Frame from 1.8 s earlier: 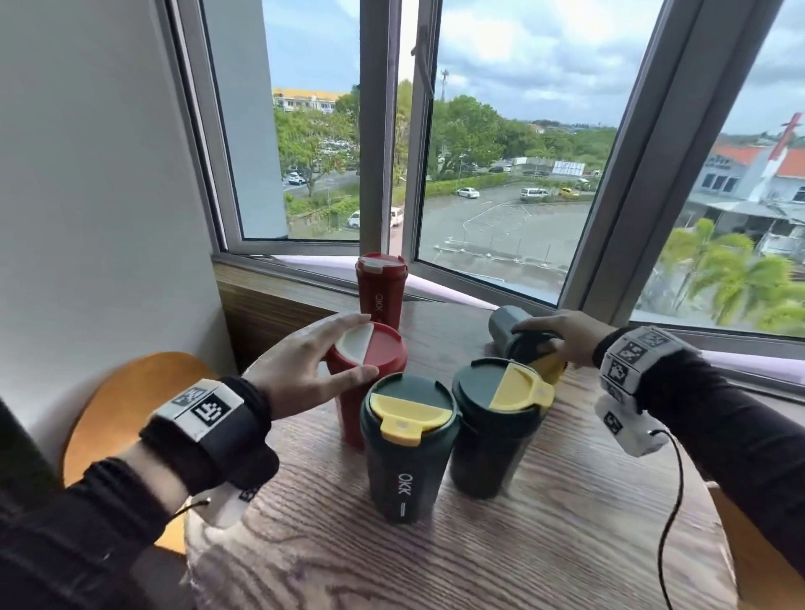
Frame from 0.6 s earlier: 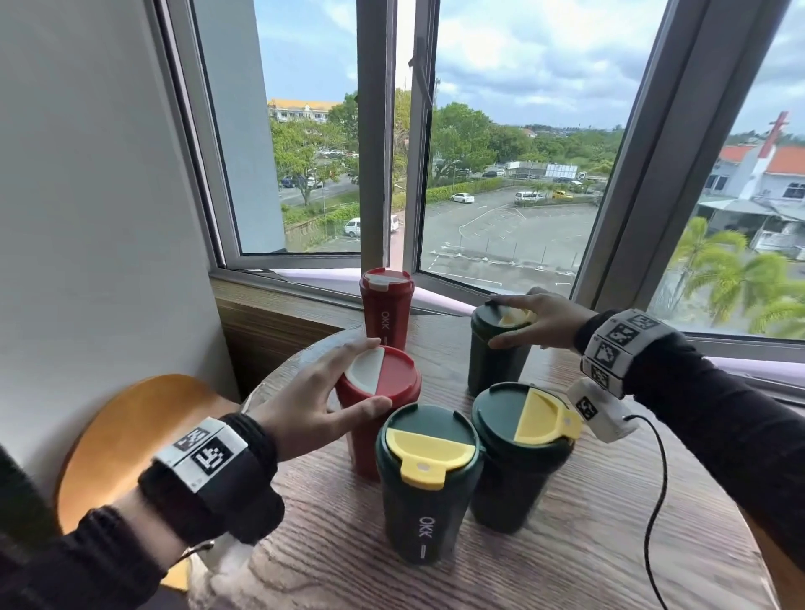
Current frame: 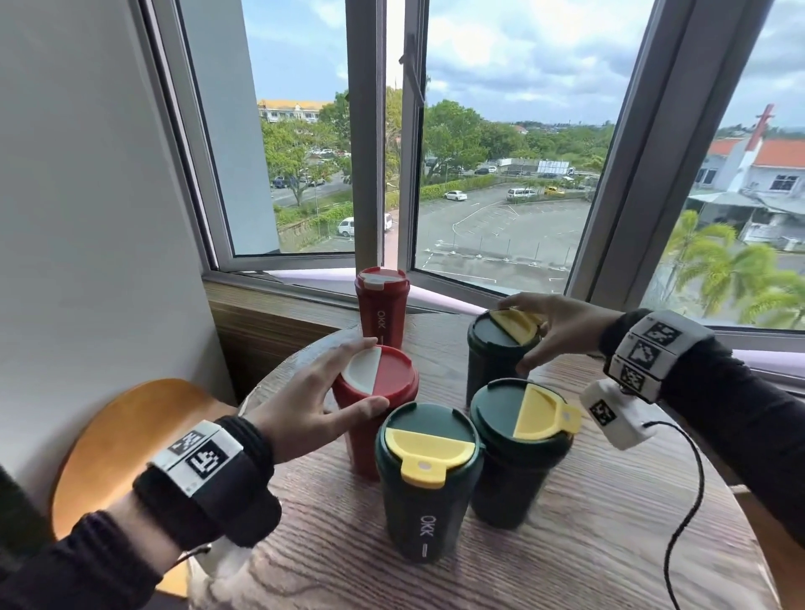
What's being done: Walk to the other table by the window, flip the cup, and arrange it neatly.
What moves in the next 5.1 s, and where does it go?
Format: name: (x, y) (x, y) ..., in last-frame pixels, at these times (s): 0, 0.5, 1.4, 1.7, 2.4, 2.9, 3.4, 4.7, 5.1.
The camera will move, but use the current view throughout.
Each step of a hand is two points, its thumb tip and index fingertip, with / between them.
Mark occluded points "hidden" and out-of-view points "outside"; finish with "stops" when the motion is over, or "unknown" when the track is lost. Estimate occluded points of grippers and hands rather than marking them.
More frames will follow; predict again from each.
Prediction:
red tumbler with white lid flap: (382, 307) (382, 307) (382, 307) (382, 307) (388, 310) (393, 312) (406, 320) (434, 354) (435, 353)
left hand: (383, 403)/(383, 334) (383, 403)/(384, 335) (353, 350)/(372, 315) (355, 275)/(350, 272) (398, 291)/(381, 265) (411, 289)/(399, 264) (420, 316)/(414, 279) (435, 358)/(442, 307) (437, 362)/(444, 305)
right hand: (520, 372)/(493, 314) (521, 386)/(483, 325) (523, 389)/(489, 322) (519, 371)/(487, 329) (509, 384)/(485, 330) (506, 379)/(485, 326) (508, 374)/(486, 331) (504, 362)/(501, 316) (504, 356)/(501, 311)

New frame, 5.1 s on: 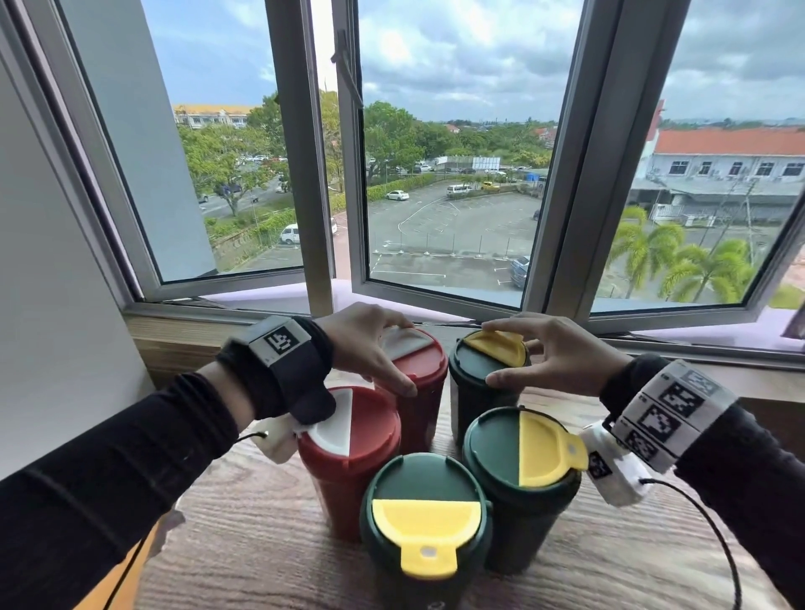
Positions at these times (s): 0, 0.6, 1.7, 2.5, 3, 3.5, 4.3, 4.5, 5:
red tumbler with white lid flap: (350, 458) (350, 458) (350, 463) (352, 460) (353, 456) (352, 460) (387, 470) (388, 470) (390, 459)
dark green tumbler with yellow lid flap: (521, 485) (521, 485) (533, 481) (536, 483) (548, 479) (571, 487) stops
dark green OKK tumbler with yellow lid flap: (426, 540) (426, 540) (426, 540) (426, 540) (426, 540) (426, 540) (473, 552) stops
left hand: (416, 395)/(414, 326) (411, 390)/(408, 319) (389, 442)/(381, 396) (388, 440)/(375, 393) (387, 432)/(372, 394) (380, 440)/(365, 378) (416, 483)/(385, 383) (422, 484)/(389, 380) (403, 486)/(383, 386)
right hand: (490, 381)/(476, 328) (499, 377)/(488, 327) (555, 502)/(544, 412) (537, 514)/(538, 394) (549, 513)/(548, 390) outside/(443, 478) outside/(479, 515) stops

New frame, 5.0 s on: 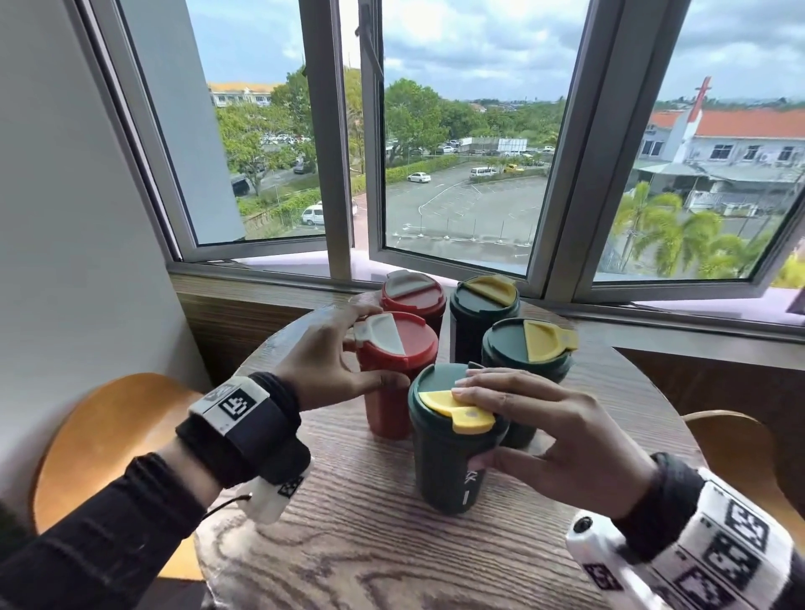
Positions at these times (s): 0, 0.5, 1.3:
right hand: (472, 460)/(458, 391) (473, 450)/(458, 385) (474, 461)/(461, 375)

